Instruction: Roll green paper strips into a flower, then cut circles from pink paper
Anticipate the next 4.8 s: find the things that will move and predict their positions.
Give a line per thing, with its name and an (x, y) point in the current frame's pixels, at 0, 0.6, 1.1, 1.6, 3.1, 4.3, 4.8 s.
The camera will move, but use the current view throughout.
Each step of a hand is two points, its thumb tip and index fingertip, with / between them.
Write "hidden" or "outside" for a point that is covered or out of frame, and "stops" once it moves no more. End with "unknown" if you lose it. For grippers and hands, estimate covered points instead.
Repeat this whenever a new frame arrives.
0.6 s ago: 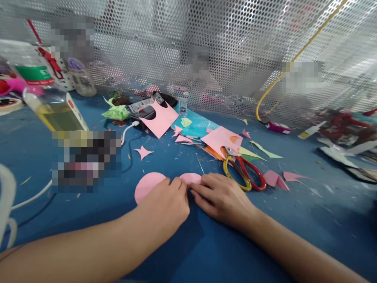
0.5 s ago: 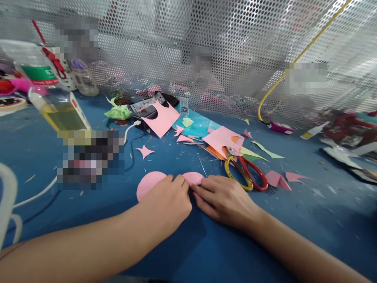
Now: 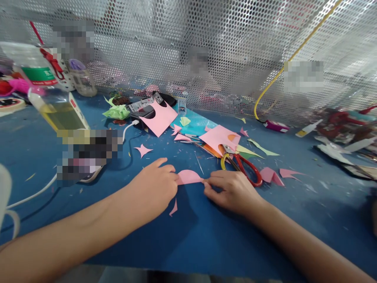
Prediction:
left hand: (168, 190)/(170, 196) (181, 183)/(183, 185) (190, 199)/(188, 196) (187, 189)/(190, 190) (177, 198)/(179, 208) (196, 183)/(196, 172) (197, 187)/(198, 169)
right hand: (206, 181)/(210, 191) (201, 182)/(195, 180) (202, 193)/(198, 196) (201, 184)/(204, 187) (211, 189)/(217, 199) (216, 179)/(208, 183) (211, 178)/(202, 172)

